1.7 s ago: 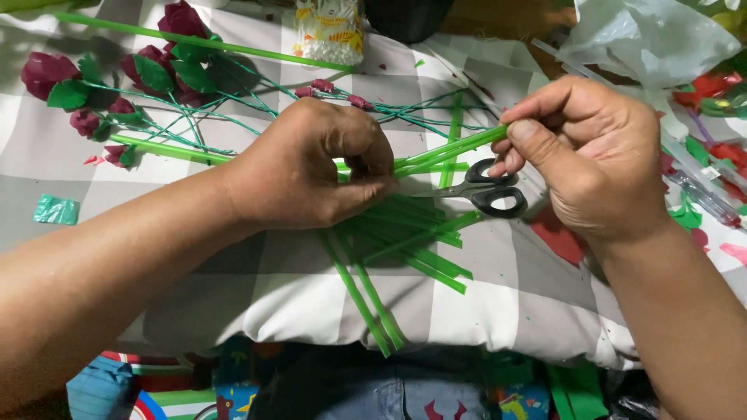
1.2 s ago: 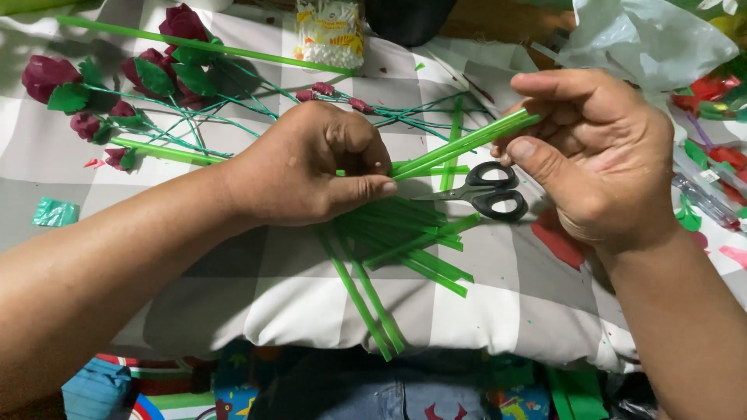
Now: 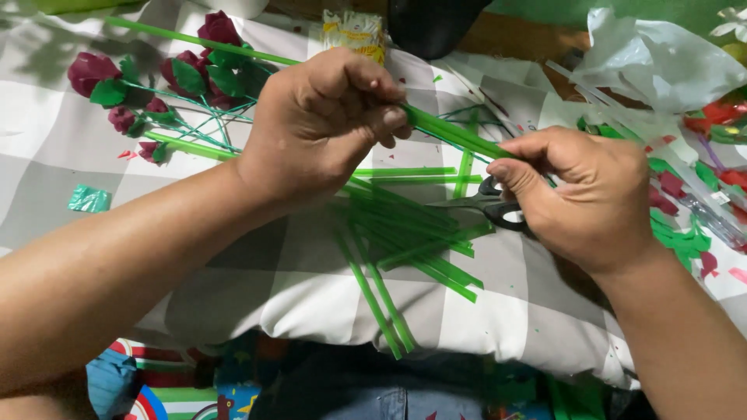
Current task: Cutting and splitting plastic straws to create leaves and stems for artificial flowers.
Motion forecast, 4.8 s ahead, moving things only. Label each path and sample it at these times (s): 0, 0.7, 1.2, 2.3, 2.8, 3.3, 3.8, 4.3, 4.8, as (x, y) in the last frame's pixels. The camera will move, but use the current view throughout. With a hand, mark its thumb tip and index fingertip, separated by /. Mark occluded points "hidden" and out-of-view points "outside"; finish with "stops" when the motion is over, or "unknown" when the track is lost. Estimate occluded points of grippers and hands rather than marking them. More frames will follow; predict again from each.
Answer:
black-handled scissors: (488, 204) (488, 204) (488, 204) (495, 205) (496, 197) (469, 197) (465, 190) (470, 215) (476, 215)
green plastic straw: (455, 134) (434, 158) (474, 190) (428, 115) (412, 99) (440, 146) (448, 150) (436, 133) (434, 133)
left hand: (400, 116)/(386, 102) (427, 154)/(448, 145) (467, 213)/(478, 190) (414, 135)/(427, 142) (407, 122)/(428, 124) (430, 164)/(454, 176) (435, 170)/(457, 176) (422, 147)/(449, 158) (420, 147)/(445, 160)
right hand: (491, 161)/(505, 153) (442, 218)/(463, 228) (506, 199)/(502, 162) (534, 216)/(499, 198) (517, 212)/(483, 184) (463, 226)/(456, 186) (444, 215)/(459, 167) (466, 250)/(447, 214) (481, 259)/(446, 220)

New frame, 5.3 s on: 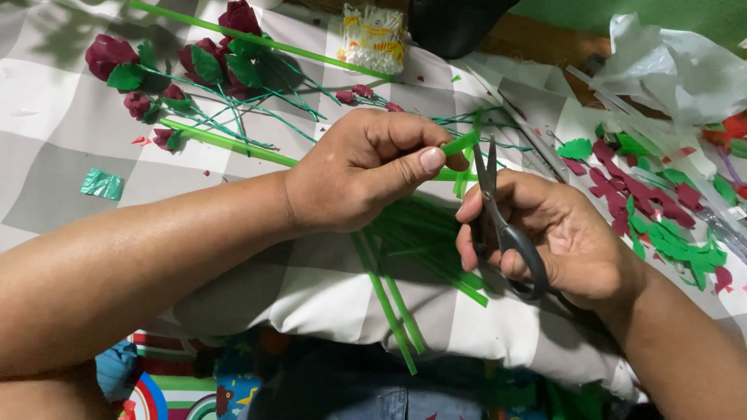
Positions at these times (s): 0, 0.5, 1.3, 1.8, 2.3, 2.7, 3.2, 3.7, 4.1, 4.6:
black-handled scissors: (496, 219) (496, 215) (555, 147) (525, 170) (523, 187) (517, 214) (512, 213) (508, 213) stops
green plastic straw: (456, 146) (456, 170) (460, 208) stops
green plastic straw: (268, 155) (268, 155) (268, 155) (268, 155) (338, 183) (382, 130) (324, 127) (383, 85) (390, 98) (493, 160)
left hand: (443, 158)/(449, 175) (444, 177)/(452, 187) (446, 211)/(458, 204) (359, 124)/(363, 114) (306, 173)/(306, 184) (395, 102)/(382, 110) (453, 185)/(425, 187) (426, 127)/(432, 114) (412, 124)/(436, 129) (417, 208)/(403, 209)
right hand: (504, 263)/(464, 226) (512, 262)/(467, 224) (517, 175)/(528, 138) (544, 190)/(514, 147) (544, 208)/(513, 170) (510, 198)/(512, 195) (470, 202)/(471, 195) (492, 174)/(487, 183) (483, 181)/(483, 177) (507, 170)/(536, 167)

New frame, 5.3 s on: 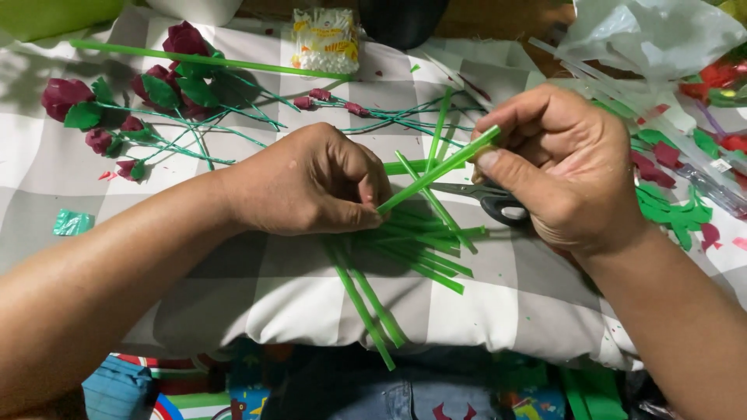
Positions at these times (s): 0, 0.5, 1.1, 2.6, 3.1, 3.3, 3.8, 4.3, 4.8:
black-handled scissors: (490, 197) (490, 197) hidden (500, 199) (513, 191) (519, 153) (460, 191) (460, 196) (458, 198)
green plastic straw: (439, 170) (425, 185) (360, 135) (316, 140) (323, 132) (330, 129) (332, 140) (343, 156) (361, 163)
left hand: (381, 221)/(362, 222) (377, 218)/(356, 220) (365, 125)/(357, 88) (376, 141)/(365, 158) (374, 138)/(373, 154) (376, 135)/(369, 158) (380, 149)/(370, 166) (384, 167)/(366, 179) (390, 168)/(379, 173)
right hand: (479, 154)/(483, 128) (482, 156)/(479, 148) (440, 180)/(459, 166) (521, 211)/(483, 189) (532, 195)/(504, 175) (539, 186)/(500, 125) (467, 243)/(437, 176) (466, 244)/(433, 182) (462, 247)/(436, 184)

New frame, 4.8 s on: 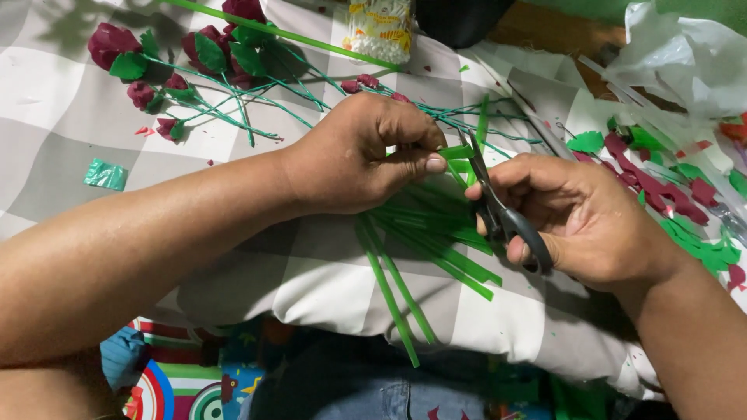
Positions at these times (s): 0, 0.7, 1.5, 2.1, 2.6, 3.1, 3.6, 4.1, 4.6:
black-handled scissors: (496, 205) (496, 215) (535, 189) (566, 186) (544, 188) (504, 171) (520, 165) (535, 159) (554, 164)
bunch of cut green straw pieces: (430, 228) (430, 228) (430, 228) (430, 228) (463, 240) (456, 207) (446, 208) (402, 186) (402, 186)
left hand: (445, 164)/(432, 168) (445, 167)/(437, 169) (445, 162)/(437, 162) (420, 253)/(455, 186) (408, 289)/(420, 269) (434, 252)/(438, 199) (401, 208)/(417, 182) (365, 178)/(375, 159) (365, 194)/(379, 164)
right hand: (508, 254)/(486, 187) (496, 251)/(487, 202) (516, 224)/(510, 175) (592, 196)/(553, 161) (506, 210)/(504, 183) (474, 181)/(476, 156) (461, 168)/(453, 171) (510, 170)/(513, 168) (527, 177)/(531, 171)

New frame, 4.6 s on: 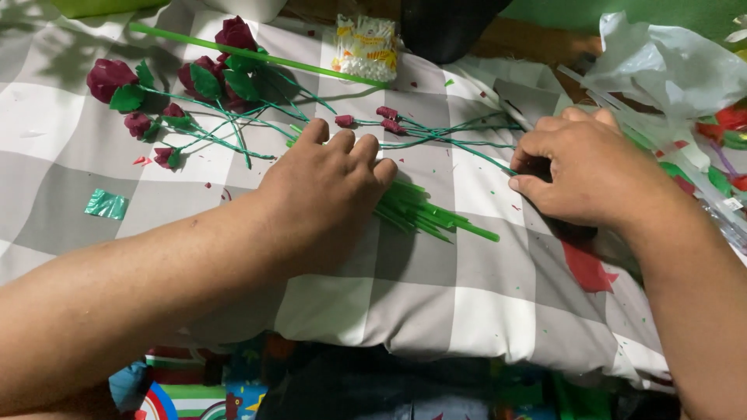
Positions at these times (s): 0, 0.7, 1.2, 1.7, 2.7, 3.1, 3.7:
black-handled scissors: (539, 170) (552, 204) stops
bunch of cut green straw pieces: (394, 198) (363, 181) (363, 181) (363, 181) (349, 171) (346, 165) (346, 165)
left hand: (360, 207)/(371, 178) (431, 319)/(408, 294) (434, 310)/(412, 296) (428, 304)/(404, 297) (430, 273)/(448, 241) (424, 273)/(442, 239) (388, 274)/(423, 238)
right hand: (515, 183)/(519, 178) (503, 368)/(489, 298) (463, 325)/(486, 343) (449, 325)/(493, 337) (387, 360)/(449, 343) (395, 338)/(436, 339) (409, 308)/(422, 323)

